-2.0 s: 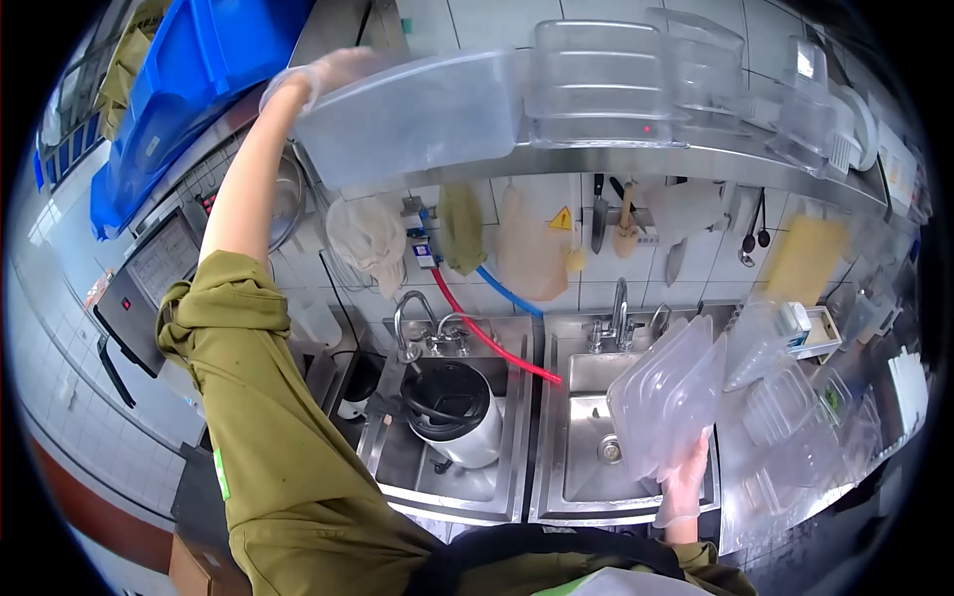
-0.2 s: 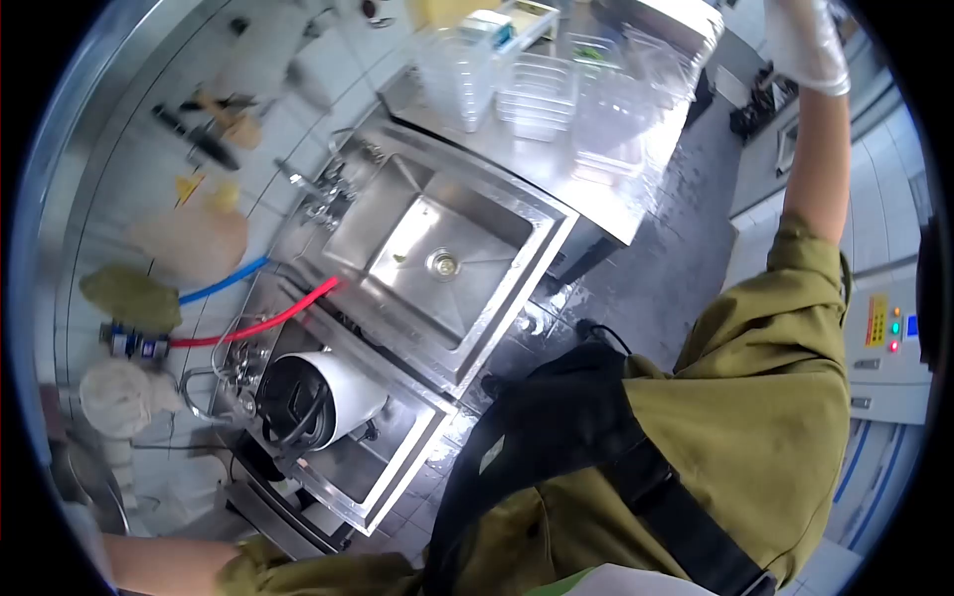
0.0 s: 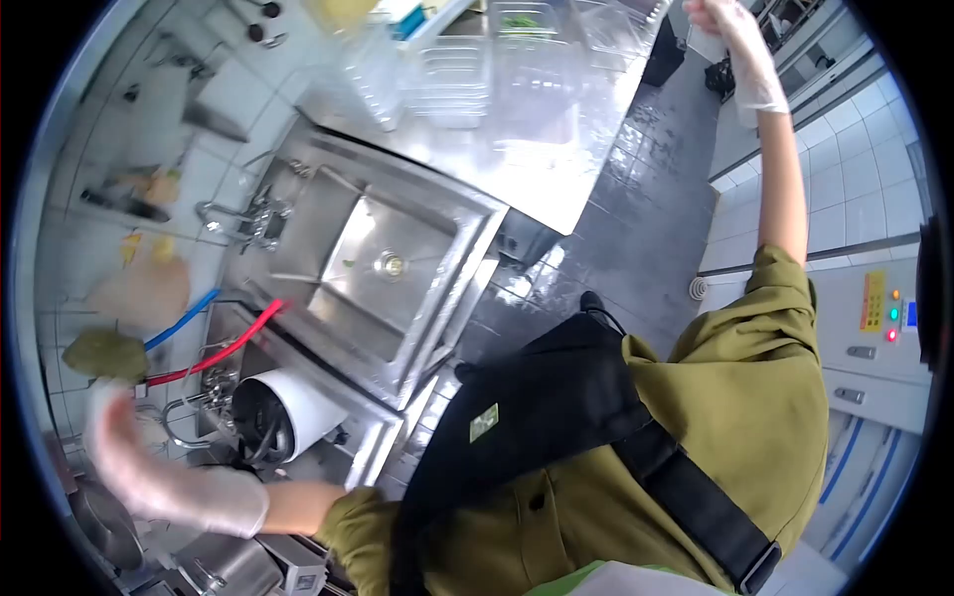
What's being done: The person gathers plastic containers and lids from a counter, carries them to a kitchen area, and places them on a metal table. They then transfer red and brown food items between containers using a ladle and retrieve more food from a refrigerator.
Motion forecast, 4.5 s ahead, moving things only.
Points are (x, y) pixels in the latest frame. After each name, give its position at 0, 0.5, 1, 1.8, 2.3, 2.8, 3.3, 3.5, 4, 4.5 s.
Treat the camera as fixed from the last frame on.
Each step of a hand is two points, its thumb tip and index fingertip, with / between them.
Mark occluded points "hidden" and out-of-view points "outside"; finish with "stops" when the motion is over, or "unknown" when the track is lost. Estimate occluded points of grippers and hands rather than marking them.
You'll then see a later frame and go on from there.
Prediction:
small clear rectangular lids: hidden (605, 38) (605, 38) (607, 42) (608, 41) (614, 15) (609, 35) (615, 44) (627, 101) (565, 410)
deep clear plastic container: (614, 27) (614, 27) (614, 27) (614, 27) (614, 27) (614, 27) (605, 26) (600, 29) (640, 13) (487, 124)
left hand: (109, 432)/(103, 402) (627, 161)/(626, 161) (613, 80)/(615, 84) (630, 56)/(627, 58) (633, 59)/(629, 61) (623, 42)/(609, 52) (613, 30)/(608, 33) (619, 36)/(613, 42) (637, 92)/(617, 97) (591, 436)/(571, 427)
right hand: outside (647, 39)/(642, 30) (598, 30)/(594, 30) (599, 21)/(590, 21) (606, 32)/(604, 39) (621, 5)/(609, 4) (625, 18)/(628, 21) (617, 32)/(617, 34) outside (486, 57)/(496, 59)

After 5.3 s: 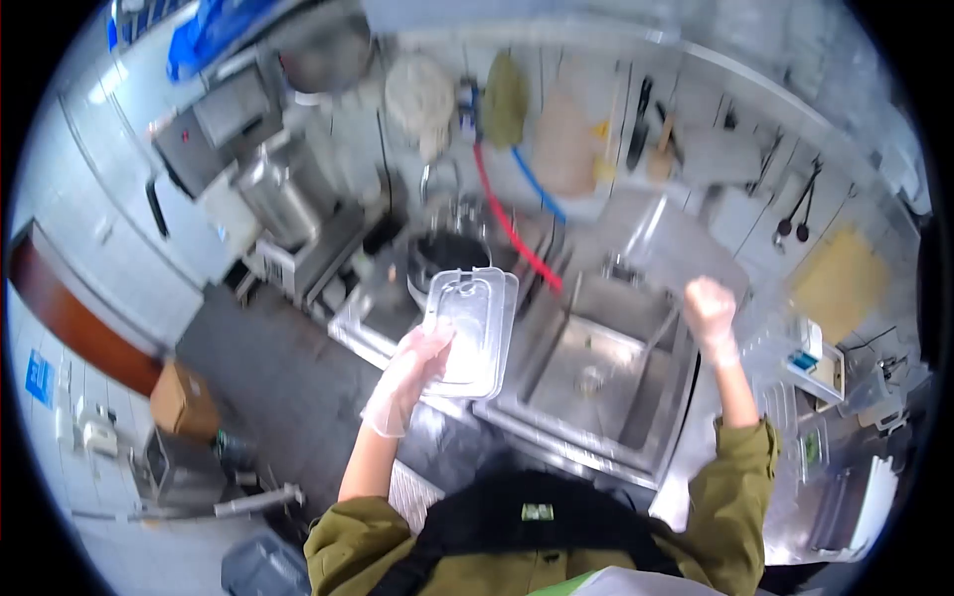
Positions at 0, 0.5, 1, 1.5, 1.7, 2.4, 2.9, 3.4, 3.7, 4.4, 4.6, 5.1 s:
small clear rectangular lids: (470, 332) outside hidden hidden hidden hidden hidden hidden hidden hidden hidden hidden
deep clear plastic container: (668, 250) (676, 260) (722, 134) (668, 12) outside hidden hidden hidden hidden hidden hidden hidden
long clear container holding lids: (746, 485) (746, 485) (746, 485) (746, 485) (746, 485) (746, 485) (746, 485) (746, 485) (746, 485) (735, 498) (733, 499) (748, 528)
bunch of small clear lids: (766, 491) (766, 491) (766, 491) (766, 491) (766, 491) (766, 491) (764, 488) (757, 484) (754, 481) (752, 488) (751, 490) (770, 516)
left hand: (445, 333)/(450, 324) outside outside unknown
right hand: (695, 292)/(694, 298) (697, 295)/(697, 297) (788, 233)/(787, 244) unknown

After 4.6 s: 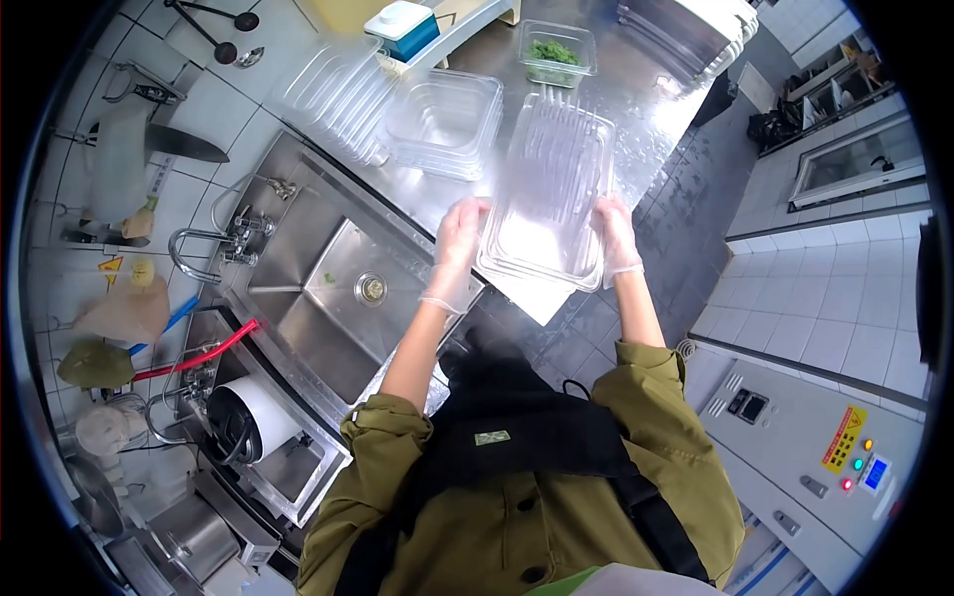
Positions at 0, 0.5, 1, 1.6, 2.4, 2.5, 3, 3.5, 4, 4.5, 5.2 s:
long clear empty container: (543, 206) (520, 212) (354, 328) (201, 352) hidden hidden hidden hidden hidden hidden hidden
long clear container holding lids: (550, 194) (596, 196) (579, 243) (445, 311) (395, 344) (397, 342) (387, 316) (344, 314) (301, 292) (326, 310) (247, 365)
bunch of small clear lids: (556, 156) (605, 146) (594, 175) (436, 225) (364, 277) (366, 275) (361, 247) (314, 251) (287, 219) (281, 259) (210, 341)
left hand: (489, 208)/(481, 203) (489, 268)/(495, 227) (277, 354)/(300, 312) (207, 404)/(193, 366) unknown
right hand: (595, 203)/(598, 203) (652, 199)/(658, 208) (660, 221)/(647, 205) (542, 235)/(549, 236) (482, 251)/(495, 247) (479, 250)/(491, 245) (470, 246)/(484, 240) (429, 249)/(443, 242) (396, 241)/(411, 236) (394, 270)/(406, 264) (316, 302)/(323, 299)

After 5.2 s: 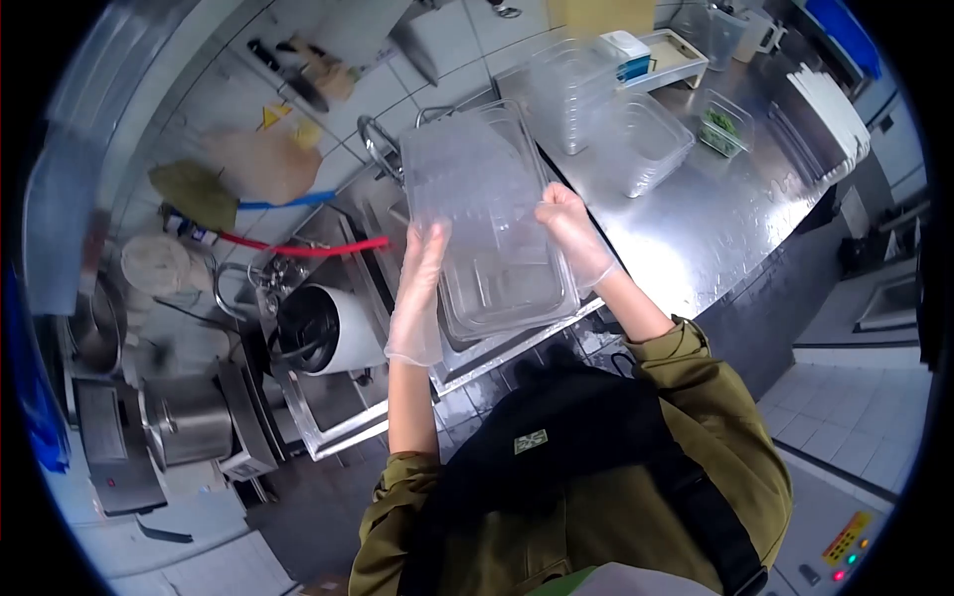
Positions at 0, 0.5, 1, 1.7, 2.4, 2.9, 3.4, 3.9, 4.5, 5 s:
long clear container holding lids: (489, 221) (449, 265) (443, 223) (545, 269) (821, 287) (814, 199) (767, 136) (744, 116) (725, 100) (729, 93)
bunch of small clear lids: (470, 179) (421, 227) (413, 203) (543, 217) (833, 259) (814, 175) (760, 115) (741, 92) (731, 84) (728, 82)
clear tub of green herbs: (721, 125) (721, 125) (721, 125) (721, 125) (721, 125) (721, 125) (721, 125) (721, 125) (696, 144) (697, 146)
left hand: (438, 226)/(417, 213) (424, 270)/(393, 251) (421, 260)/(439, 233) (456, 245)/(438, 206) unknown
right hand: (541, 215)/(551, 215) (461, 236)/(458, 227) (424, 256)/(415, 233) (588, 274)/(598, 273) (838, 305)/(843, 310) (832, 211)/(837, 213) (784, 139)/(789, 139) (763, 121)/(764, 121) (743, 114)/(741, 113) (749, 90)/(744, 83)

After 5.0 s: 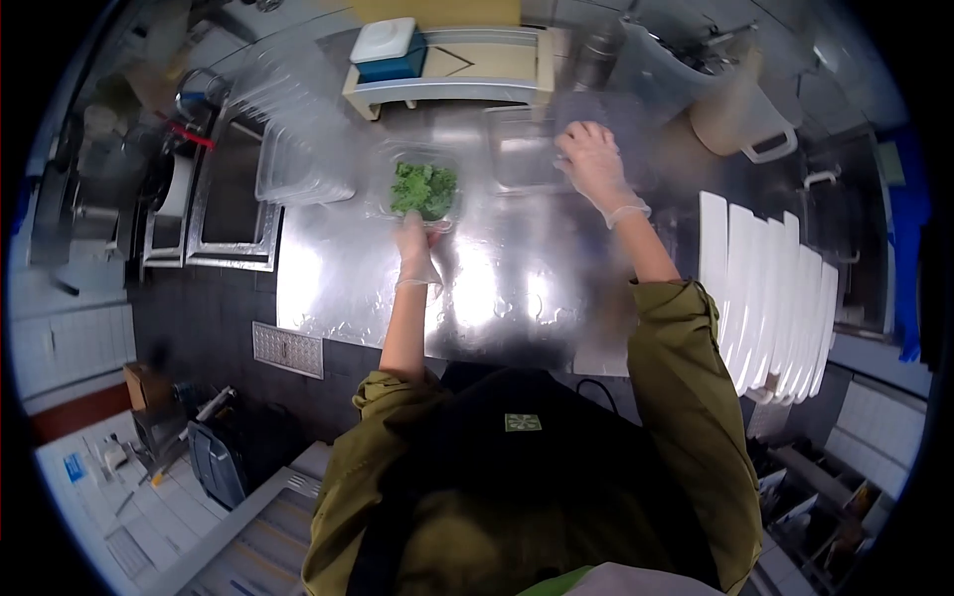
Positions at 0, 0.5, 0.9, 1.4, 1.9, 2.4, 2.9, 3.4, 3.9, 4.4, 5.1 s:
clear tub of green herbs: (422, 189) (411, 176) (425, 160) stops
clear square lid: (584, 137) (437, 142) (425, 154) (428, 152) (428, 152) (428, 152) (428, 152) (428, 152) hidden hidden hidden
small clear square tub: (303, 158) (303, 158) (303, 158) (275, 147) (272, 265) (296, 252) stops
small clear square tub: hidden hidden hidden (276, 163) (295, 158) (311, 221) (390, 256) (381, 247) stops
steel refrigerator door: hidden hidden hidden hidden hidden hidden hidden (571, 367) (503, 420) (412, 383) (376, 364)
left hand: (416, 208)/(416, 210) (392, 185)/(407, 187) (267, 213)/(266, 209) (232, 169)/(233, 172) (240, 280)/(243, 285) (262, 267)/(262, 261) (270, 271)/(262, 263) (590, 362)/(604, 349) (535, 463)/(536, 459) (363, 474)/(356, 473) (377, 475)/(365, 475)
right hand: (567, 161)/(564, 145) (443, 179)/(423, 177) (433, 202)/(410, 187) (344, 171)/(356, 164) (326, 156)/(337, 144) (357, 220)/(366, 214) (426, 301)/(434, 289) (680, 453)/(674, 449) (650, 452)/(645, 452) (537, 323)/(533, 321) (526, 277)/(520, 266)

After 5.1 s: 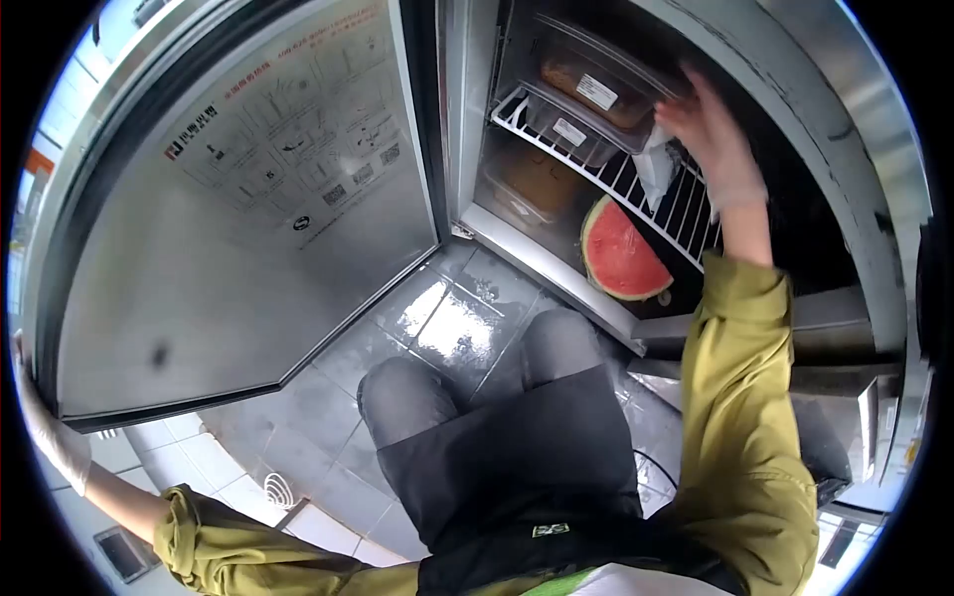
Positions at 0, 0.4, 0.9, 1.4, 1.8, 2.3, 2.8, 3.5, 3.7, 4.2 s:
steel refrigerator door: (238, 209) (233, 207) (179, 230) stops
lidded container of brown food: (596, 82) (602, 79) (631, 251) (503, 447) hidden hidden hidden hidden hidden hidden
lidded container of red food: (566, 130) (566, 130) (566, 130) (566, 130) (566, 130) (589, 102) (598, 97) (532, 196) (468, 301) (406, 529)
white plastic bag: (654, 164) (654, 164) (654, 164) (654, 164) (654, 164) (654, 164) (680, 138) (642, 130) (581, 84) hidden
right hand: (679, 92)/(666, 77) (670, 88)/(669, 53) (802, 320)/(779, 268) unknown

